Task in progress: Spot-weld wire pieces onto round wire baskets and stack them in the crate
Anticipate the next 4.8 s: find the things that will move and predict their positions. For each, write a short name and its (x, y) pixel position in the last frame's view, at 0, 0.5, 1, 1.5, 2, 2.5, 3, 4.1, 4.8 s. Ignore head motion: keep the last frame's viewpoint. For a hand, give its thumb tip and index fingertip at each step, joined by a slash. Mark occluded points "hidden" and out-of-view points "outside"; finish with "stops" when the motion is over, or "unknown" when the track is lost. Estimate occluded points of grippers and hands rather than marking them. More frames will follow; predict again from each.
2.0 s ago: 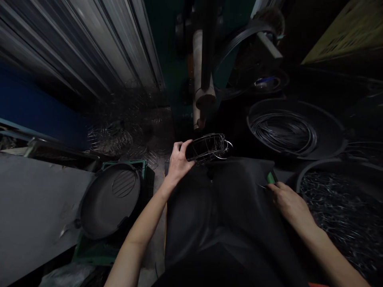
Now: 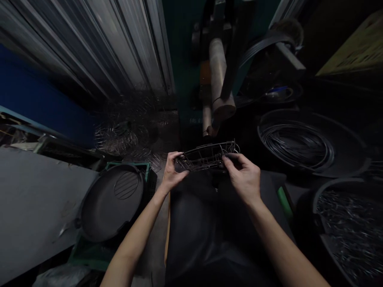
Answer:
round wire basket: (206, 157) (207, 148) (209, 145) (216, 155) (214, 153) (214, 146) stops
short wire piece: (224, 156) (215, 146) (228, 151) hidden hidden hidden hidden hidden hidden
short wire piece: hidden hidden hidden (226, 174) (216, 155) (214, 148) (214, 146) stops
left hand: (185, 169)/(180, 154) (190, 159)/(181, 146) (191, 156)/(182, 144) (198, 166)/(202, 149) (200, 161)/(207, 146) (200, 155)/(207, 141) (200, 152)/(207, 139) (200, 151)/(206, 138) (201, 150)/(202, 139)
right hand: (224, 157)/(223, 156) (215, 150)/(216, 149) (232, 155)/(229, 150) (226, 173)/(226, 173) (217, 156)/(217, 155) (216, 151)/(216, 150) (215, 149)/(216, 148) stops

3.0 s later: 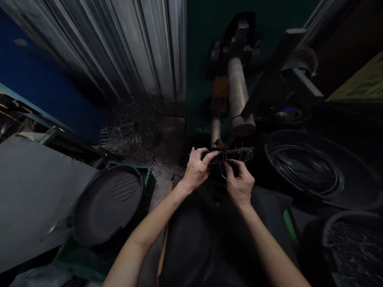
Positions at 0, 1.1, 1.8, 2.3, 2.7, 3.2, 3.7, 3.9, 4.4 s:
round wire basket: (224, 157) (222, 156) (223, 157) (219, 156) (222, 174) (223, 179) (224, 178) (225, 178) (224, 168)
short wire piece: hidden hidden hidden hidden hidden (324, 246) (244, 194) (232, 179) (225, 171)
left hand: (209, 164)/(218, 152) (208, 162)/(216, 151) (209, 161)/(213, 151) (203, 164)/(195, 149) (207, 184)/(207, 171) (209, 186)/(212, 169) (211, 185)/(217, 170) (213, 183)/(218, 169) (214, 175)/(217, 161)
right hand: (225, 163)/(225, 162) (224, 161)/(224, 160) (225, 161)/(223, 160) (343, 245)/(345, 251) unknown

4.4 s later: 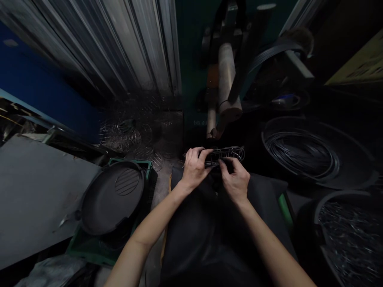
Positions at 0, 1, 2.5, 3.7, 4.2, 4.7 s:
round wire basket: (218, 156) (216, 145) (214, 163) (224, 167) (219, 162) (217, 154)
short wire piece: (219, 159) (217, 147) hidden hidden hidden hidden
short wire piece: hidden hidden hidden (245, 184) (222, 164) (218, 157)
left hand: (210, 163)/(211, 150) (209, 152)/(210, 140) (197, 171)/(196, 153) (207, 175)/(218, 159) (206, 166)/(215, 155) (204, 158)/(212, 147)
right hand: (221, 160)/(221, 160) (218, 149)/(218, 149) unknown

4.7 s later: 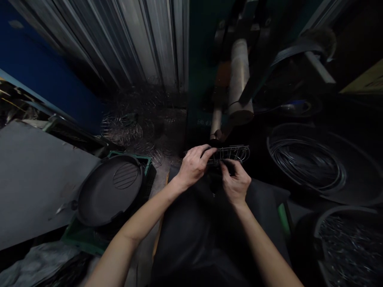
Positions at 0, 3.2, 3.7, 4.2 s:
round wire basket: (220, 156) hidden hidden (205, 158)
right hand: (222, 162)/(221, 161) (361, 256)/(351, 254) (271, 211)/(263, 207) (269, 211)/(264, 210)

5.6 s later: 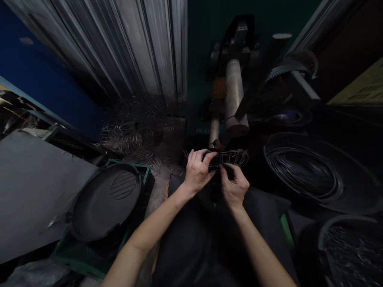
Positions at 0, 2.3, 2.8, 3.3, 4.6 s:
round wire basket: (218, 159) (212, 173) (209, 177) (214, 176) (213, 166)
left hand: (212, 168)/(215, 153) (202, 179)/(204, 161) (212, 179)/(223, 168) (206, 181)/(210, 162) (209, 173)/(214, 157)

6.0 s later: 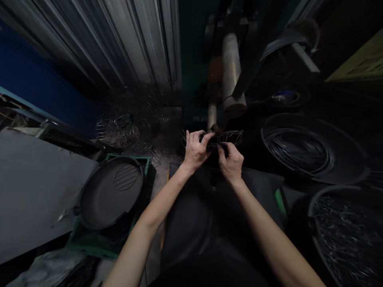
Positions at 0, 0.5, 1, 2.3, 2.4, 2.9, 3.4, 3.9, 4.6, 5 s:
round wire basket: (213, 140) (214, 142) (210, 157) (220, 161) (220, 158) (218, 147) (216, 141) (215, 142) (217, 141) (223, 149)
short wire piece: hidden hidden hidden (224, 159) (223, 157) (219, 147) (218, 140) (218, 143) hidden hidden
left hand: (210, 147)/(212, 133) (207, 155)/(200, 132) (199, 163)/(201, 147) (213, 168)/(218, 153) (213, 165)/(217, 151) (210, 154)/(213, 141) (209, 149)/(213, 135) (211, 147)/(213, 134) (212, 147)/(213, 133) (219, 161)/(216, 141)
right hand: (220, 146)/(218, 146) (299, 178)/(303, 171) (318, 232)/(318, 236) (224, 161)/(225, 162) (223, 159)/(223, 159) (219, 148)/(221, 149) (218, 142)/(220, 142) (220, 144)/(219, 144) (249, 156)/(251, 149) (308, 200)/(304, 194)

